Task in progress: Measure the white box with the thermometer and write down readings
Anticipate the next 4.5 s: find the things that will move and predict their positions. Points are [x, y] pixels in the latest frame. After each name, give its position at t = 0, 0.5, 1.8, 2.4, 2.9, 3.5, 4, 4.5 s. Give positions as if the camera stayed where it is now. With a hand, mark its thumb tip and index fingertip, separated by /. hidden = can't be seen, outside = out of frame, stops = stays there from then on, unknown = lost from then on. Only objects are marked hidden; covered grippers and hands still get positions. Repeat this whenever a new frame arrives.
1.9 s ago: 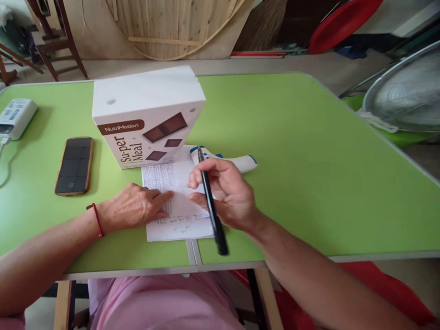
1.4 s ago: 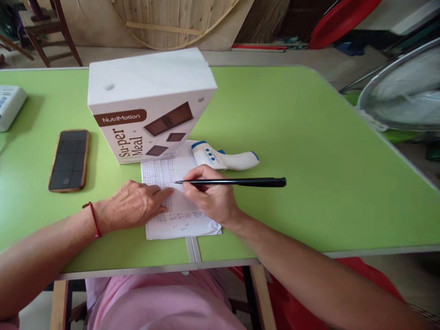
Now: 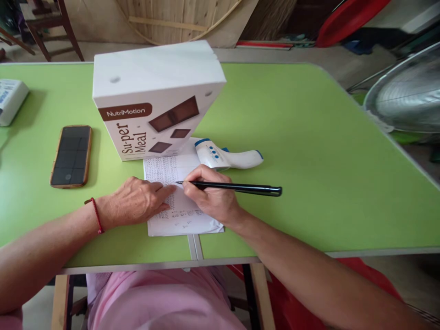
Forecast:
white NutriMotion Super Meal box: [156, 109] [156, 109] [156, 109] [156, 109] [156, 109] [150, 114] [145, 116] [159, 133]
white and blue infrared thermometer: [225, 157] [225, 157] [225, 157] [225, 157] [225, 157] [225, 157] [213, 158] [248, 134]
black pen: [227, 187] [227, 186] [231, 183] [230, 183] [241, 192] [197, 196] [190, 203] [190, 203]
left hand: [165, 204]/[168, 191] [165, 204]/[167, 191] [164, 204]/[168, 190] [164, 204]/[167, 191] [164, 204]/[166, 192] [134, 136]/[100, 99] [137, 140]/[114, 116] [138, 143]/[129, 132]
right hand: [184, 182]/[190, 189] [186, 180]/[191, 187] [188, 179]/[193, 186] [188, 179]/[193, 186] [190, 176]/[192, 181] [197, 174]/[177, 173] [232, 159]/[213, 140] [217, 161]/[231, 146]

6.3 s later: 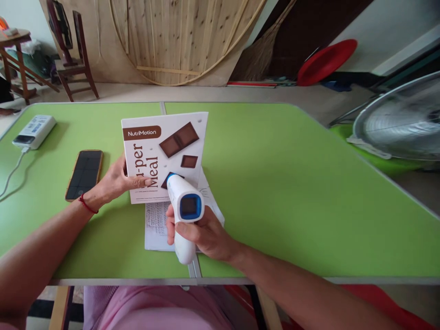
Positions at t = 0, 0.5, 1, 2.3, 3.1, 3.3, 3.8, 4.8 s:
white NutriMotion Super Meal box: [164, 159] [164, 158] [163, 159] [149, 145] stops
white and blue infrared thermometer: [184, 211] [184, 211] [188, 210] [215, 179] stops
black pen: [188, 218] [188, 218] [188, 218] [188, 218] [183, 225] [242, 201] [223, 201] [216, 207]
left hand: [156, 185]/[150, 163] [156, 183]/[152, 164] [153, 188]/[154, 165] [126, 160]/[110, 133] [165, 227]/[166, 209] [167, 226]/[166, 208] [163, 222]/[171, 216] [162, 223]/[168, 216]
right hand: [169, 227]/[175, 230] [168, 228]/[177, 228] [176, 226]/[182, 216] [206, 185]/[194, 181] [190, 205]/[188, 213] [199, 196]/[196, 197] [186, 201]/[190, 204] [183, 202]/[188, 209]

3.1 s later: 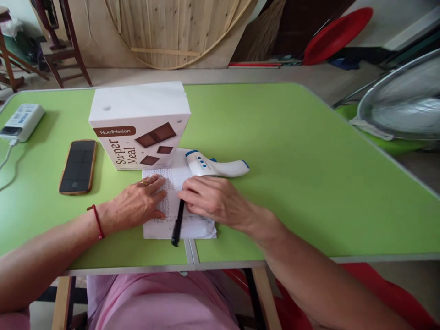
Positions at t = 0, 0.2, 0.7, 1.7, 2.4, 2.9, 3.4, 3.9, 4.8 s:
black pen: [180, 214] [240, 187] [220, 188] [214, 194] [216, 193] [218, 192] stops
right hand: [187, 193]/[185, 202] [197, 184]/[193, 185] [183, 189]/[188, 193] [180, 191]/[185, 198] [182, 190]/[186, 197] [183, 188]/[188, 196] stops

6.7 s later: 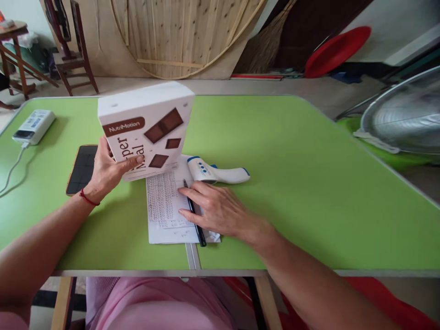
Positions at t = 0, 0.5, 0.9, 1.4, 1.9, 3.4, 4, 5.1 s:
white NutriMotion Super Meal box: [151, 144] [155, 149] [158, 150] [158, 150] [158, 152] [160, 153] [159, 152] [144, 136]
white and blue infrared thermometer: [216, 173] [216, 173] [212, 173] [187, 202] [178, 205] [178, 207] [195, 206] [215, 173]
right hand: [181, 207]/[179, 194] [203, 189]/[196, 184] [216, 181]/[207, 166] [178, 220]/[179, 219] [172, 224]/[172, 219] [170, 228]/[171, 219] [185, 227]/[186, 217] [212, 178]/[196, 170]

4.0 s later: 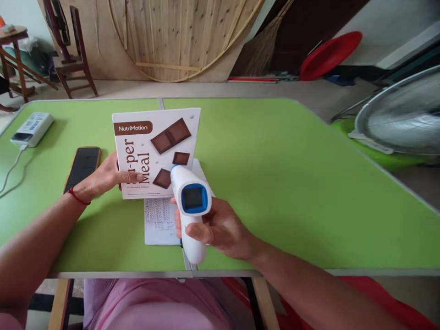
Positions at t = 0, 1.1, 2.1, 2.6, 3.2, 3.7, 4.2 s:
white NutriMotion Super Meal box: [156, 154] [141, 139] stops
white and blue infrared thermometer: [190, 206] [211, 174] stops
black pen: [181, 243] [181, 243] [179, 216] [209, 197] [211, 201] stops
left hand: [146, 179]/[147, 161] [123, 157]/[101, 124] [165, 222]/[166, 193] [166, 215]/[164, 209] stops
right hand: [181, 227]/[183, 218] [209, 180]/[194, 171] [194, 201]/[193, 210] [188, 197]/[185, 197] [182, 199]/[186, 205] stops

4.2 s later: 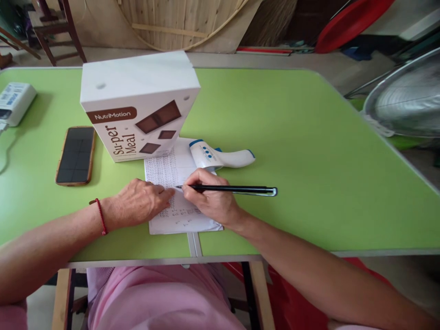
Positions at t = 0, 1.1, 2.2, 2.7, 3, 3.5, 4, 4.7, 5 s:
white NutriMotion Super Meal box: [140, 114] [140, 114] [140, 114] [140, 114] [140, 114] [140, 114] [137, 118] [156, 140] [157, 140]
white and blue infrared thermometer: [219, 157] [219, 157] [219, 157] [219, 157] [219, 157] [219, 157] [219, 157] [216, 158] [208, 159]
black pen: [225, 189] [227, 187] [228, 183] [228, 183] [243, 190] [195, 198] [196, 204] stops
left hand: [166, 201]/[163, 196] [165, 202]/[165, 195] [165, 200]/[164, 195] [165, 201]/[164, 195] [164, 202]/[164, 196] [131, 138]/[91, 98] [137, 145]/[117, 121] [140, 147]/[144, 136] [139, 149]/[143, 141]
right hand: [185, 186]/[190, 191] [187, 185]/[192, 191] [188, 182]/[192, 189] [187, 183]/[192, 189] [192, 177]/[192, 182] [200, 177]/[179, 174] [186, 186]/[179, 177] [222, 163]/[206, 153] [217, 164]/[204, 148]

